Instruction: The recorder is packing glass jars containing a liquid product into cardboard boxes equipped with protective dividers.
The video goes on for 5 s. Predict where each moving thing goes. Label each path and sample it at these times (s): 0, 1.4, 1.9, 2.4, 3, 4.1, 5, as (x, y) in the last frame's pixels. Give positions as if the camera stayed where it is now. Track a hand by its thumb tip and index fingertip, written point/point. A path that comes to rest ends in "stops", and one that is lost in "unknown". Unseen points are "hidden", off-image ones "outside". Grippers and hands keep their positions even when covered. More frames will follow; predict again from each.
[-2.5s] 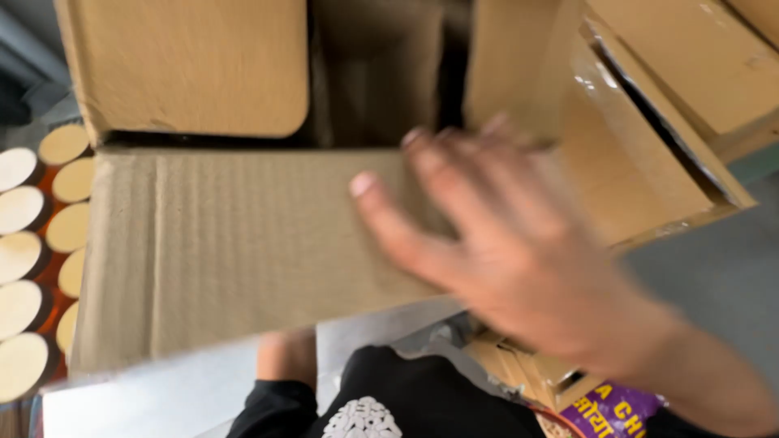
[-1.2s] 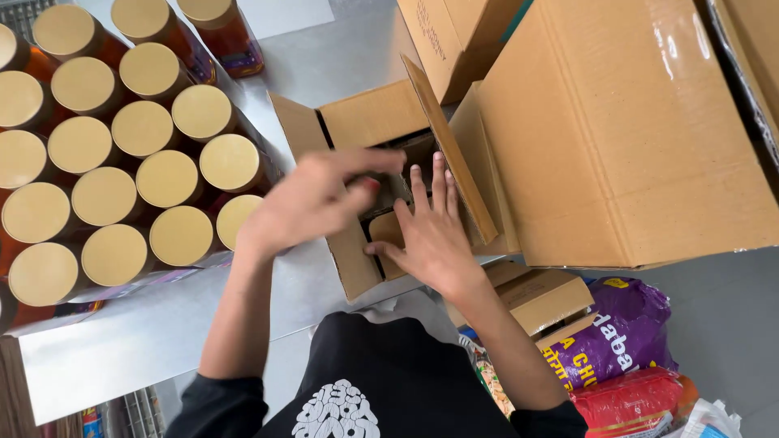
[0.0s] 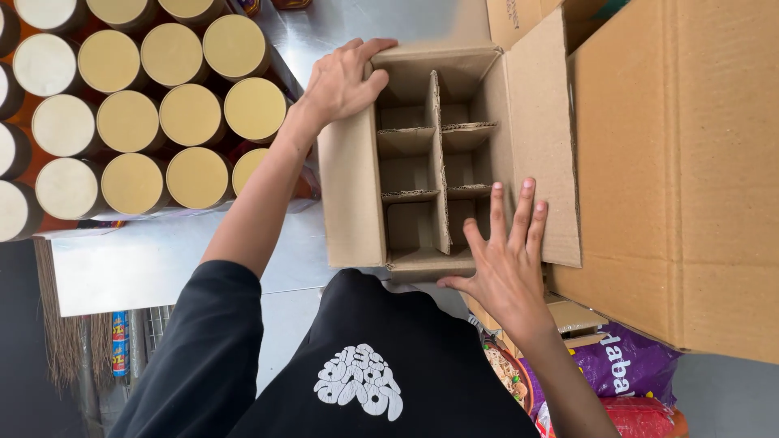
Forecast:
gold-lidded jar of amber liquid: (258, 173) (277, 192) (281, 199) (276, 205) (194, 180) (438, 183) (420, 216)
left hand: (377, 77)/(388, 37) (289, 215)/(286, 160) (320, 215)/(273, 164) (308, 220)/(268, 166) (203, 248)/(114, 129) (427, 224)/(457, 137) (392, 232)/(430, 183)
right hand: (439, 291)/(470, 224) (424, 275)/(447, 212) (426, 277)/(447, 214) (429, 279)/(449, 215) (428, 278)/(445, 217) (434, 275)/(455, 216) (433, 274)/(455, 215)

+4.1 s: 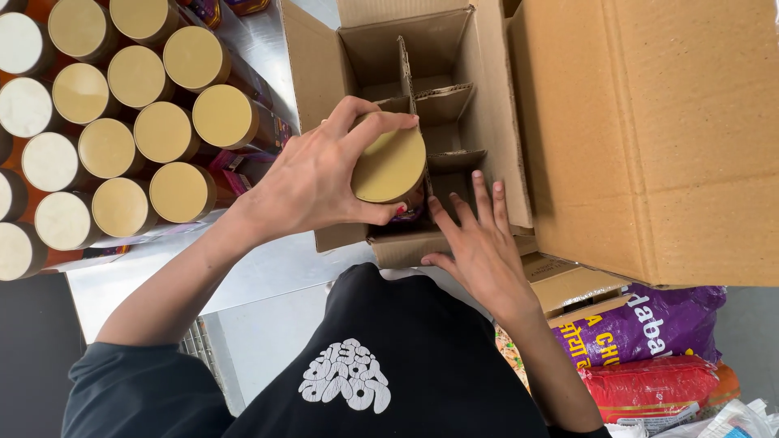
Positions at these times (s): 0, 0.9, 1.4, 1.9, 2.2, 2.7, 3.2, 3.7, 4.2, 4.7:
gold-lidded jar of amber liquid: (392, 168) (400, 204) stops
gold-lidded jar of amber liquid: (239, 120) (239, 120) (239, 120) (239, 120) (239, 120) (254, 138) (265, 156) (105, 106) (386, 99) (402, 89)
left hand: (395, 212)/(408, 117) (376, 225)/(406, 169) (367, 204)/(355, 148) (325, 195)/(318, 147) (268, 159)/(262, 119) (261, 165)/(253, 103) (275, 188)/(269, 128) (129, 146)/(20, 43) (385, 134)/(430, 40) (403, 113)/(449, 42)

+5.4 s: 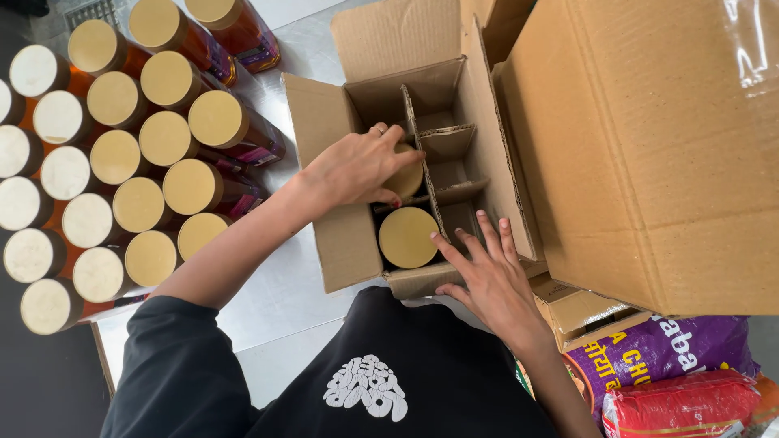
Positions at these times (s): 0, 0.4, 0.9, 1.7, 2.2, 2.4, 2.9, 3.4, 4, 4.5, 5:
gold-lidded jar of amber liquid: (232, 127) (232, 127) (236, 137) (263, 159) (263, 163) (264, 159) (318, 138) (418, 100) (414, 92) (397, 83) (402, 116)
left hand: (394, 206)/(420, 151) (371, 176)/(381, 146) (255, 141)/(212, 93) (266, 111)/(223, 142) (258, 185)/(272, 130) (261, 181)/(268, 125) unknown
right hand: (437, 290)/(434, 232) (438, 290)/(436, 232) (438, 291)/(435, 231) (441, 292)/(437, 232) (440, 290)/(436, 230) (440, 289)/(437, 230) (443, 292)/(444, 231) (449, 297)/(446, 240) stops

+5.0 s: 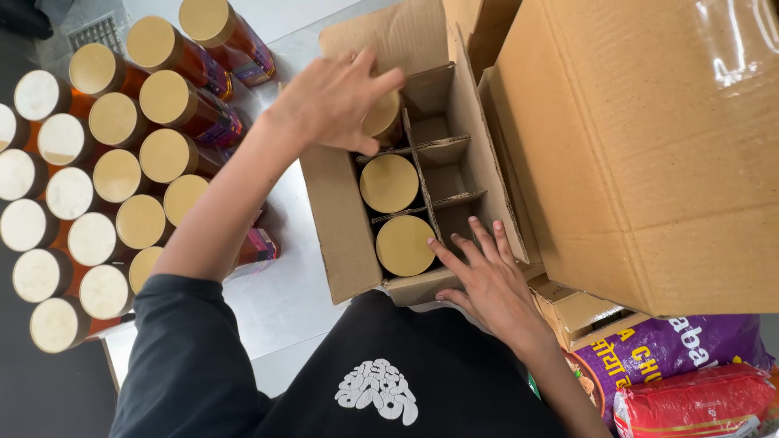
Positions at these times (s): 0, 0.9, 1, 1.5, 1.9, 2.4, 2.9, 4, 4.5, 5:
gold-lidded jar of amber liquid: (225, 36) (225, 36) (225, 36) (225, 36) (240, 59) (264, 85) (279, 118) (156, 142) (424, 85) (451, 78)
left hand: (373, 147)/(390, 78) (353, 167)/(359, 148) (355, 168)/(358, 145) (198, 97)/(174, 70) (253, 35)/(208, 11) (258, 101)/(257, 36) (288, 116)/(259, 75) (182, 177)/(56, 99) (419, 107)/outside (454, 79)/(454, 7)

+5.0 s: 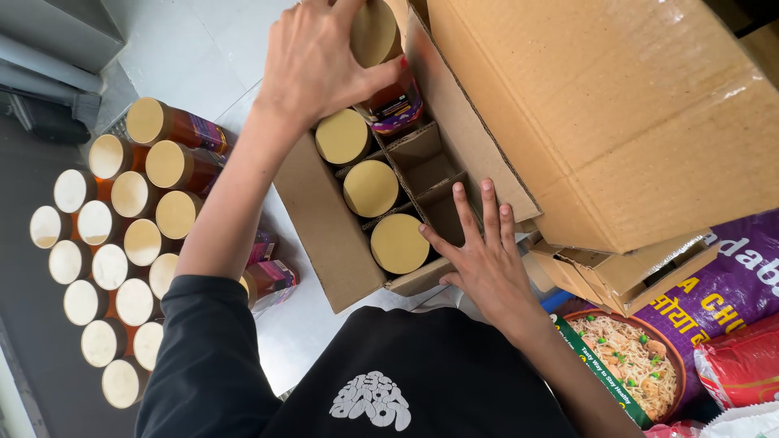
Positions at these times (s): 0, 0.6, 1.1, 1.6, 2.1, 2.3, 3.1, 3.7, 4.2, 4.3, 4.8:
gold-lidded jar of amber liquid: (383, 67) (395, 92) (395, 101) (392, 102) (386, 101) stops
gold-lidded jar of amber liquid: (265, 283) (265, 283) (265, 283) (265, 283) (265, 283) (265, 283) (253, 263) (267, 292) (245, 181) (314, 143) (403, 124)
left hand: (386, 67)/(362, 1) (417, 119)/(394, 60) (399, 133)/(402, 95) (380, 140)/(404, 97) unknown
right hand: (443, 284)/(417, 222) (443, 281)/(416, 223) (442, 284)/(415, 222) (439, 283)/(416, 226) (436, 281)/(417, 226) (438, 281)/(420, 227) (424, 277)/(413, 220) (434, 274)/(416, 218) (438, 277)/(415, 221) stops

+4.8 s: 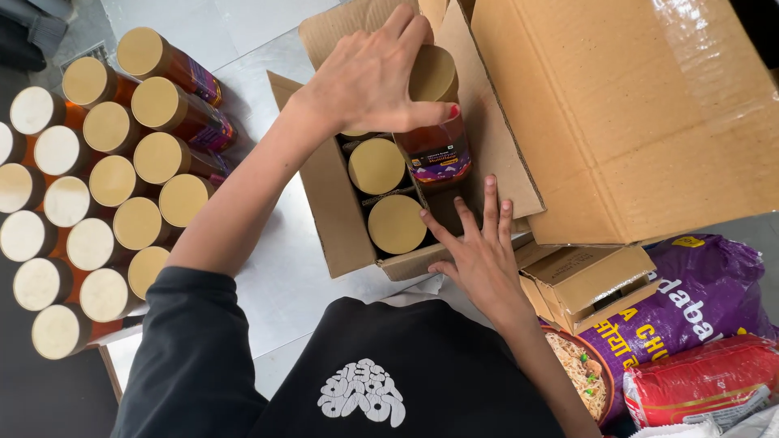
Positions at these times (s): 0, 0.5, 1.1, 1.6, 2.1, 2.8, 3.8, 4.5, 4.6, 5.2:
gold-lidded jar of amber liquid: (433, 112) (443, 120) (443, 144) (440, 147) (439, 145) (439, 145) (439, 145) (439, 145) (439, 145) hidden
gold-lidded jar of amber liquid: (190, 201) (190, 201) (190, 201) (190, 201) (190, 201) (206, 194) (244, 243) (361, 200) (417, 188) (465, 150)
left hand: (446, 112)/(408, 42) (469, 124)/(422, 51) (452, 175)/(430, 121) (420, 178)/(443, 143) (372, 163)/(392, 122) (231, 196)/(178, 176) (249, 267)/(221, 219) (351, 248)/(372, 158) (408, 227)/(439, 138) (464, 159)/(467, 87)
right hand: (430, 270)/(422, 211) (430, 271)/(422, 212) (432, 270)/(422, 211) (430, 271)/(419, 212) (428, 271)/(423, 213) (421, 268)/(419, 212) (430, 266)/(424, 210) (440, 255)/(436, 227) (441, 255)/(439, 234) (434, 256)/(467, 229)

